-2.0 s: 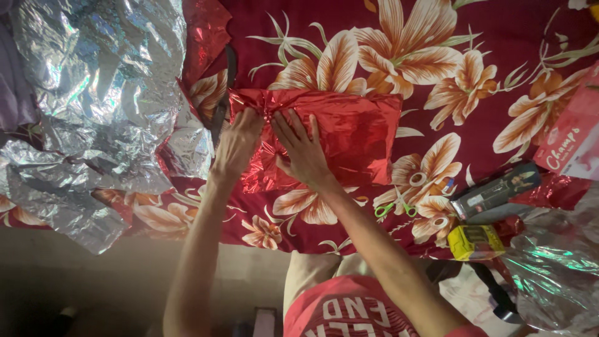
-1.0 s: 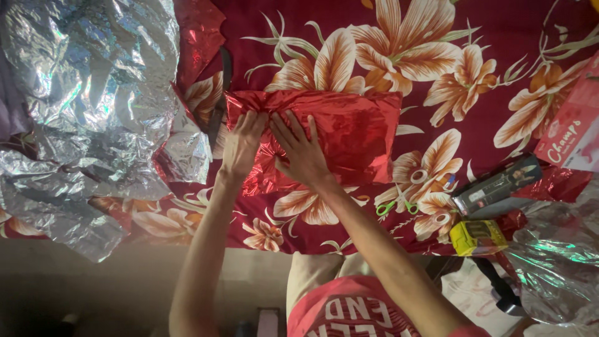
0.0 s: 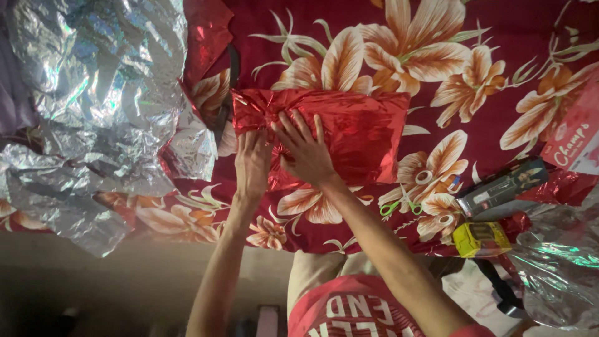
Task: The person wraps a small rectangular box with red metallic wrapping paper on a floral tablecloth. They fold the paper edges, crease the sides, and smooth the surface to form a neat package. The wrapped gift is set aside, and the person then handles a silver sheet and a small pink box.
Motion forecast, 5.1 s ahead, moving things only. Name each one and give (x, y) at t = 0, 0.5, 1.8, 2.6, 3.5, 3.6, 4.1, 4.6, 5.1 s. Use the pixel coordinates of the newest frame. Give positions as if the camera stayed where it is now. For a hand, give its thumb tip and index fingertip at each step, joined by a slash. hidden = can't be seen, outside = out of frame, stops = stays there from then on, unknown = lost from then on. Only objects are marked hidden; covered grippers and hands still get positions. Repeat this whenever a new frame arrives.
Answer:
red foil-wrapped package: (321, 138) (322, 138) (359, 201) (343, 172) (342, 175) (345, 173) (344, 173) (360, 181) (359, 177)
left hand: (265, 144)/(264, 133) (269, 154)/(275, 136) (333, 213)/(357, 186) (389, 186)/(402, 165) (392, 152)/(404, 121) (401, 159)/(406, 127) (399, 153)/(403, 124) (412, 164)/(414, 153) (417, 155)/(421, 152)
right hand: (282, 157)/(276, 124) (282, 162)/(276, 124) (411, 230)/(417, 207) (415, 182)/(424, 169) (411, 160)/(410, 150) (413, 158)/(410, 148) (411, 150)/(410, 143) (405, 146)/(411, 144) (395, 137)/(398, 137)

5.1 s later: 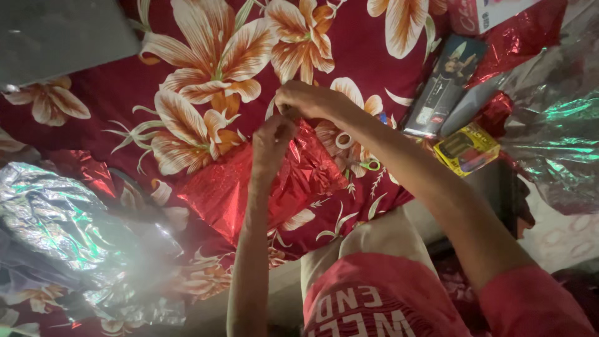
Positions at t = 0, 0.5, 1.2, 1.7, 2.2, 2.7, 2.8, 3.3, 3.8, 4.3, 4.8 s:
red foil-wrapped package: (260, 180) (260, 180) (262, 181) (264, 181) (253, 182) (227, 209) (206, 227) (256, 180) (255, 192) (265, 184) (256, 187)
left hand: (291, 128)/(292, 124) (290, 127)/(293, 126) (289, 135)/(283, 127) (291, 134)/(287, 126) (208, 200)/(184, 195) (257, 229)/(245, 214) (230, 245)/(231, 217) (250, 225)/(262, 206) (248, 216)/(240, 211) (239, 150)/(223, 140) (245, 152)/(226, 144)
right hand: (285, 117)/(288, 115) (286, 117)/(285, 111) (300, 137)/(307, 117) (303, 127)/(312, 114) (291, 138)/(302, 127) (251, 214)/(251, 191) (250, 242)/(246, 220) (301, 226)/(283, 226) (288, 194)/(282, 183) (251, 130)/(256, 127) (243, 134)/(246, 134)

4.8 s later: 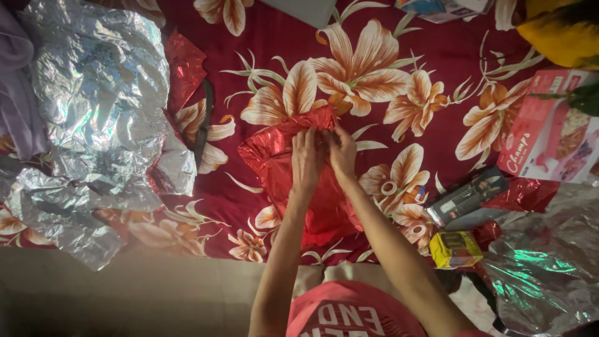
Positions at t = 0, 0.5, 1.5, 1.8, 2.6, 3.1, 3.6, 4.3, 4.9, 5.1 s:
red foil-wrapped package: (303, 178) (302, 176) (300, 173) (298, 175) (303, 176) (300, 171) (316, 169) (315, 169) (308, 167) (299, 162)
left hand: (320, 146)/(313, 129) (312, 139)/(308, 130) (312, 128)/(309, 127) (305, 133)/(303, 134) (292, 175)/(291, 173) (320, 212)/(320, 194) (267, 149)/(266, 139) (271, 148)/(269, 143) (259, 201)/(255, 186) (265, 168)/(254, 145)
right hand: (326, 131)/(324, 133) (321, 128)/(323, 136) (326, 122)/(325, 134) (323, 123)/(321, 131) (337, 142)/(333, 138) (301, 167)/(299, 175) (288, 146)/(287, 148) (284, 144)/(287, 154) (279, 126)/(279, 130) (270, 97)/(262, 83)

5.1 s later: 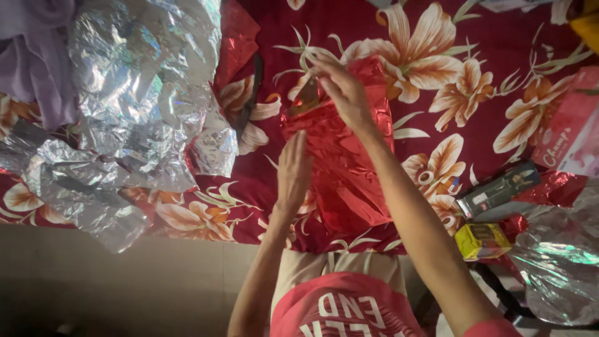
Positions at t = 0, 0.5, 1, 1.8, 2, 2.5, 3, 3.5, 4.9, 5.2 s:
red foil-wrapped package: (343, 153) (346, 147) (413, 175) (326, 148) (327, 155) (354, 164) (379, 175) (380, 173) (368, 177) (373, 181)
left hand: (307, 156)/(300, 132) (301, 124)/(257, 109) (389, 214)/(332, 179) (274, 161)/(243, 152) (289, 154)/(240, 145) (306, 121)/(263, 98) (335, 109)/(313, 76) (346, 118)/(335, 85) (336, 119)/(358, 91) (332, 123)/(352, 90)
right hand: (324, 81)/(315, 65) (374, 116)/(398, 102) (444, 186)/(442, 193) (318, 138)/(323, 126) (354, 123)/(372, 106) (392, 130)/(393, 120) (432, 138)/(458, 131) (347, 136)/(345, 123) (417, 120)/(418, 111) (386, 133)/(398, 101)

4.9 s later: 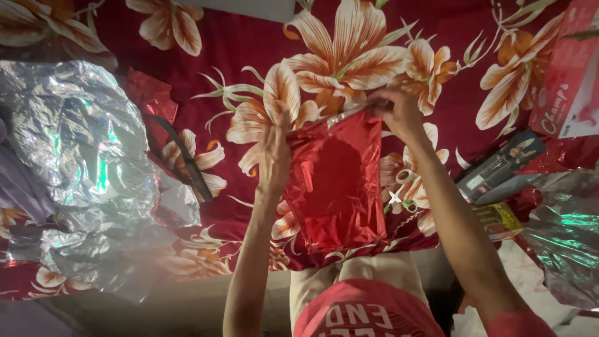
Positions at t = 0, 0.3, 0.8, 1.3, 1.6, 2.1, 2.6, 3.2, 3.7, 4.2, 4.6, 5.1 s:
red foil-wrapped package: (335, 180) (337, 186) (330, 183) (328, 186) (327, 188) (327, 192) (322, 199) (323, 203) (324, 205) (327, 200) (332, 199) (333, 203)
left hand: (280, 139)/(282, 110) (278, 143)/(277, 111) (283, 149)/(282, 128) (283, 159)/(283, 136) (283, 159)/(280, 138) (282, 171)/(292, 153) (291, 175)/(290, 156) (289, 174)/(286, 158) (289, 193)/(291, 173) (286, 188)/(277, 163) (288, 191)/(284, 180) (301, 194)/(298, 191)
right hand: (368, 109)/(366, 99) (327, 139)/(326, 106) (317, 138)/(309, 133) (333, 121)/(331, 114) (340, 139)/(343, 139) (348, 145)/(347, 143) (328, 149)/(314, 143) (314, 154)/(316, 157) (328, 167)/(304, 164) (330, 171)/(307, 167) (332, 178)/(309, 168) (330, 181)/(311, 170)

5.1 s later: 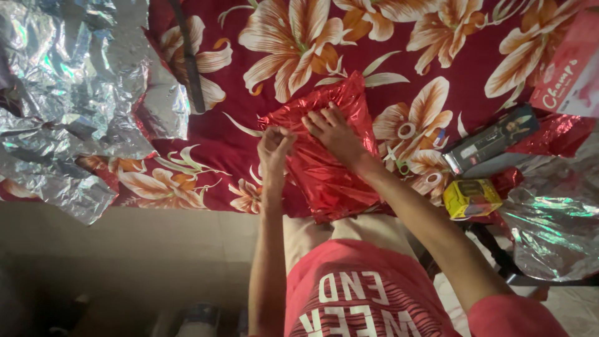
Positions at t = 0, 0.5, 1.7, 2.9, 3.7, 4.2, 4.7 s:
red foil-wrapped package: (326, 150) (332, 148) (329, 148) (325, 159) (349, 164) (351, 167) (351, 158)
left hand: (292, 137)/(289, 134) (287, 135)/(287, 134) (284, 123)/(294, 115) (329, 166)/(326, 146) (345, 187)/(349, 174) (335, 112)/(341, 79) (335, 118)/(350, 89)
right hand: (321, 135)/(305, 117) (311, 140)/(300, 120) (308, 150)/(296, 131) (301, 142)/(289, 134) (363, 127)/(360, 111) (356, 102)/(352, 102) (353, 103)/(354, 109)

